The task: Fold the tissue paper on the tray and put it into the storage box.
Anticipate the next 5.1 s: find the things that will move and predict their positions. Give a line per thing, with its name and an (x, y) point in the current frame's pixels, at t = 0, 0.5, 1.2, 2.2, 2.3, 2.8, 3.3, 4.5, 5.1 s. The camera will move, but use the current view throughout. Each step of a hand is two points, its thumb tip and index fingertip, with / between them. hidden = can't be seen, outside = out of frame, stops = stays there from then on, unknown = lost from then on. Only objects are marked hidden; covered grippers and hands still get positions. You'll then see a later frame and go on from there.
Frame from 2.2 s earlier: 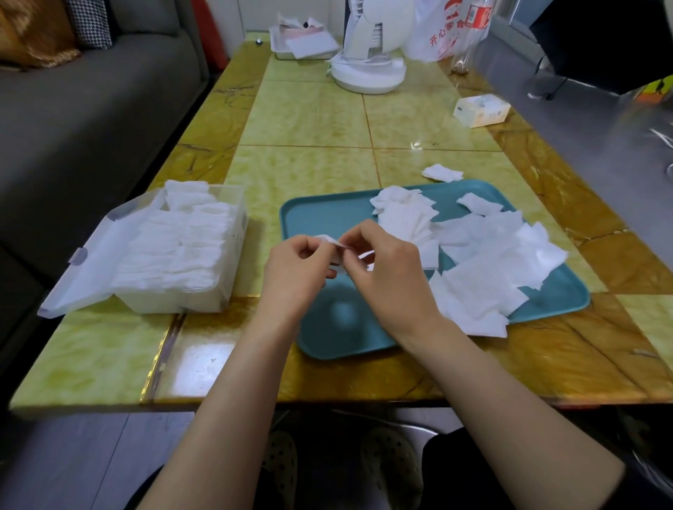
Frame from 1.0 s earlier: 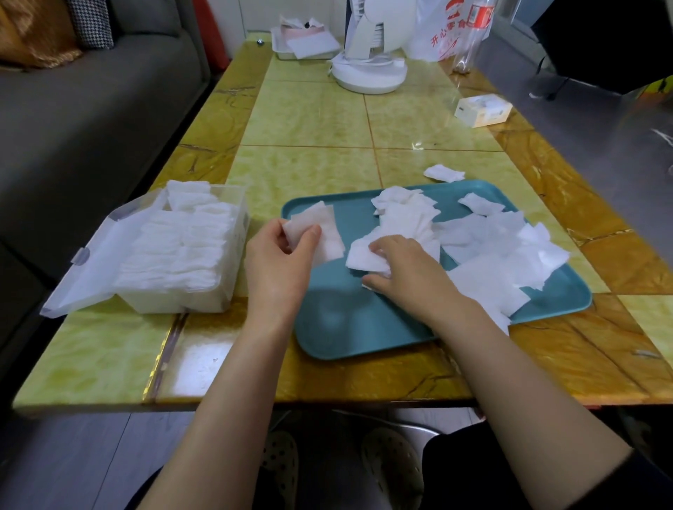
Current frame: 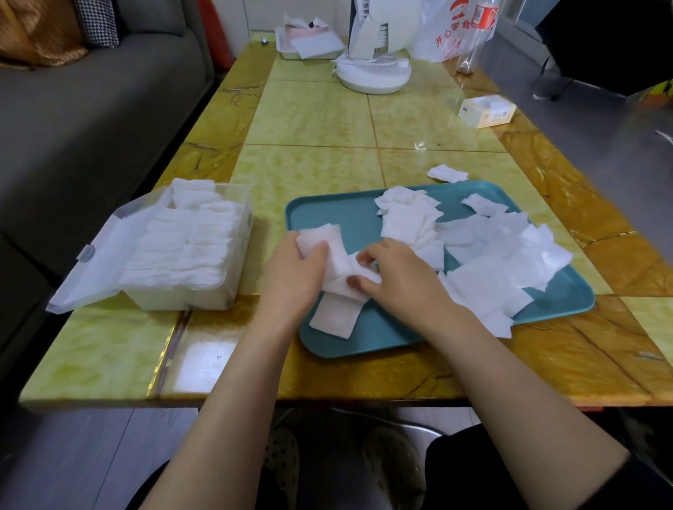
stack of white folded tissues: (324, 248) (331, 269) (333, 270) (335, 269) (335, 268) (336, 262) (346, 242) (330, 236) (330, 240)
left hand: (317, 238)/(317, 233) (321, 258)/(317, 254) (322, 257)/(319, 259) (325, 260)/(320, 264) (325, 259)/(320, 266) (326, 248)/(319, 258) (338, 236)/(329, 247) (329, 230)/(329, 235) (327, 235)/(328, 237)
right hand: (348, 272)/(357, 252) (362, 264)/(364, 257) (389, 247)/(370, 255) (348, 278)/(357, 263) (350, 272)/(357, 268) (391, 213)/(386, 204) (361, 226)/(362, 221) (343, 292)/(355, 272) (349, 315)/(363, 277)

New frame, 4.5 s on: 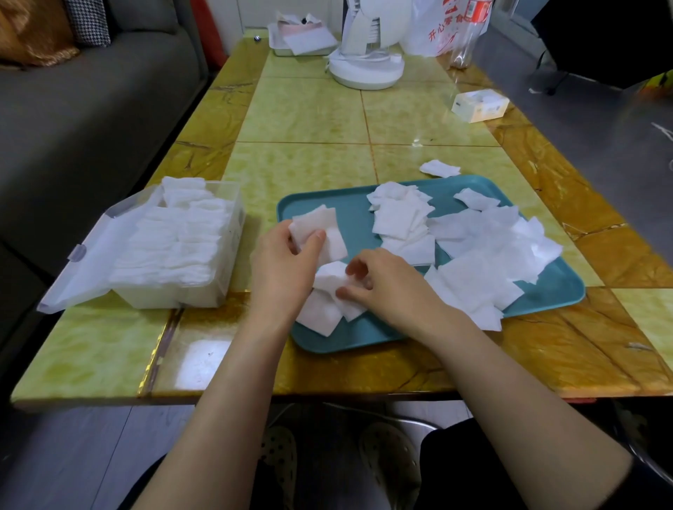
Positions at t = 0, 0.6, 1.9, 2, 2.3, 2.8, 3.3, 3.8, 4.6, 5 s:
stack of white folded tissues: (320, 232) (320, 237) (339, 233) (341, 236) (325, 228) (315, 227) (307, 222) (347, 242) (316, 232) (311, 232)
small bunch of white tissues: (332, 294) (337, 296) (339, 296) (339, 296) (339, 296) (338, 297) (358, 279) (358, 279) (352, 270) (352, 273)
left hand: (318, 227)/(318, 231) (317, 231)/(318, 233) (325, 225)/(339, 249) (326, 207)/(346, 245) (320, 227)/(326, 243) (307, 227)/(311, 246) (312, 227)/(314, 241) (339, 238)/(349, 255) (311, 232)/(314, 250) (306, 229)/(310, 243)
right hand: (334, 288)/(346, 268) (341, 311)/(354, 273) (346, 224)/(358, 234) (346, 224)/(358, 235) (353, 228)/(361, 218) (336, 304)/(305, 294) (338, 235)/(348, 240) (341, 243)/(358, 239) (348, 265)/(348, 248) (356, 273)/(350, 259)

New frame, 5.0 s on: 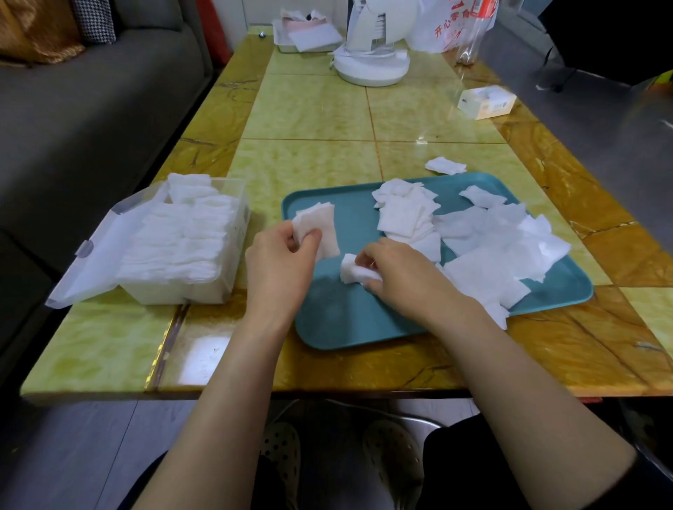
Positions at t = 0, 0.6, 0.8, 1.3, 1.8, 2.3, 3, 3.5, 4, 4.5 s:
stack of white folded tissues: (317, 229) (318, 230) (309, 229) (340, 230) (347, 233) (325, 229) (352, 254) (354, 258) (345, 257) (307, 244)
small bunch of white tissues: (357, 270) (369, 291) (369, 291) (369, 291) (369, 291) (368, 290) hidden hidden hidden hidden
left hand: (311, 226)/(315, 240) (311, 227)/(315, 241) (301, 226)/(302, 241) (334, 224)/(335, 244) (347, 205)/(350, 246) (318, 228)/(315, 245) (345, 244)/(353, 251) (334, 250)/(344, 261) (362, 262)/(346, 264) (297, 251)/(284, 267)
right hand: (361, 270)/(355, 256) (368, 247)/(371, 253) (375, 211)/(373, 212) (348, 227)/(342, 225) (349, 228)/(358, 237) (364, 289)/(381, 270) (350, 245)/(354, 230) (348, 250)/(353, 231) (346, 255)/(334, 244) (301, 255)/(308, 249)

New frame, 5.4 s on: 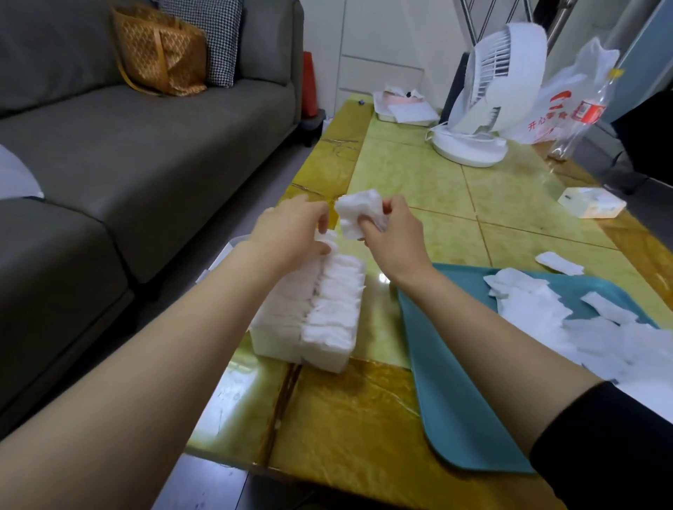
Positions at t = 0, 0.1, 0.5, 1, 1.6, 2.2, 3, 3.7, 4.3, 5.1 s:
stack of white folded tissues: (360, 212) (358, 215) (357, 215) (330, 216) (320, 234) hidden hidden hidden hidden hidden
white folded tissue square: (559, 263) (559, 263) (559, 263) (559, 263) (559, 263) (559, 263) (559, 263) (559, 263) (559, 263) (537, 240)
pile of white tissue squares: (529, 305) (529, 305) (529, 305) (529, 305) (529, 305) (529, 305) (529, 305) (517, 302) (489, 347) (483, 363)
left hand: (330, 242)/(323, 224) (327, 241)/(325, 225) (303, 226)/(307, 231) (302, 252)/(311, 235) (299, 244)/(322, 242) (298, 246)/(302, 241) (311, 235)/(324, 214) (461, 346)/(459, 330) (484, 306)/(472, 292) (483, 288)/(478, 285)
right hand: (364, 213)/(374, 211) (362, 215)/(371, 215) (359, 216)/(368, 213) (326, 231)/(333, 221) (307, 244)/(330, 242) (300, 253)/(314, 258) (379, 246)/(362, 243) (532, 329)/(526, 312) (539, 287)/(534, 283) (540, 250)/(542, 268)

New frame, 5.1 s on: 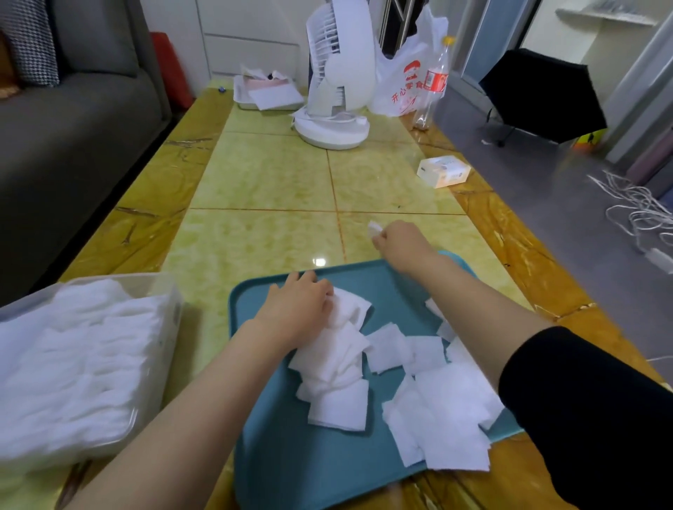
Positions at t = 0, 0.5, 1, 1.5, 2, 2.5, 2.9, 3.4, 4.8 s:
white folded tissue square: (376, 228) (323, 283) (298, 299) (268, 307) (271, 308) (295, 307) (306, 308) (306, 313) (273, 326)
left hand: (326, 292)/(329, 286) (323, 287)/(322, 287) (290, 291)/(298, 298) (261, 298)/(263, 309) (264, 303)/(272, 313) (296, 306)/(300, 315) (291, 312)/(309, 310) (283, 307)/(307, 315) (260, 319)/(259, 338)
right hand: (380, 238)/(383, 256) (333, 272)/(326, 267) (336, 299)/(333, 300) (335, 320)/(342, 308) (306, 306)/(294, 311) (303, 300)/(294, 307) (315, 298)/(312, 298) (317, 295)/(322, 306) (330, 327)/(333, 344)

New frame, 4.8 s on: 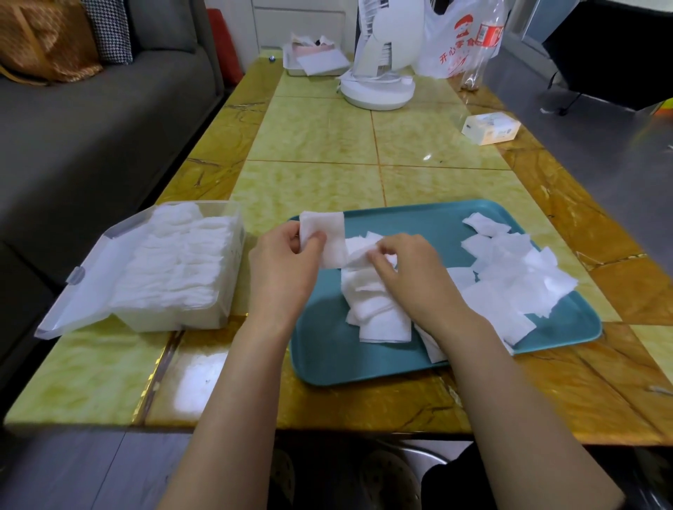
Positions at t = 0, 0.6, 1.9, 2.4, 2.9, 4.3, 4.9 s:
white folded tissue square: (323, 238) (336, 244) (320, 242) (310, 241) (314, 244) (343, 246) (326, 243)
pile of white tissue squares: (373, 298) (373, 298) (373, 298) (373, 298) (373, 298) (373, 298) (365, 285)
left hand: (312, 231)/(311, 249) (332, 237)/(334, 259) (313, 236)/(308, 255) (300, 231)/(301, 246) (306, 236)/(308, 247) (345, 239)/(345, 255) (320, 235)/(316, 254)
right hand: (371, 245)/(373, 263) (365, 217)/(359, 231) (354, 297)/(356, 272) (375, 237)/(378, 239) (383, 220)/(384, 232) (358, 228)/(362, 237) (354, 287)/(359, 272)

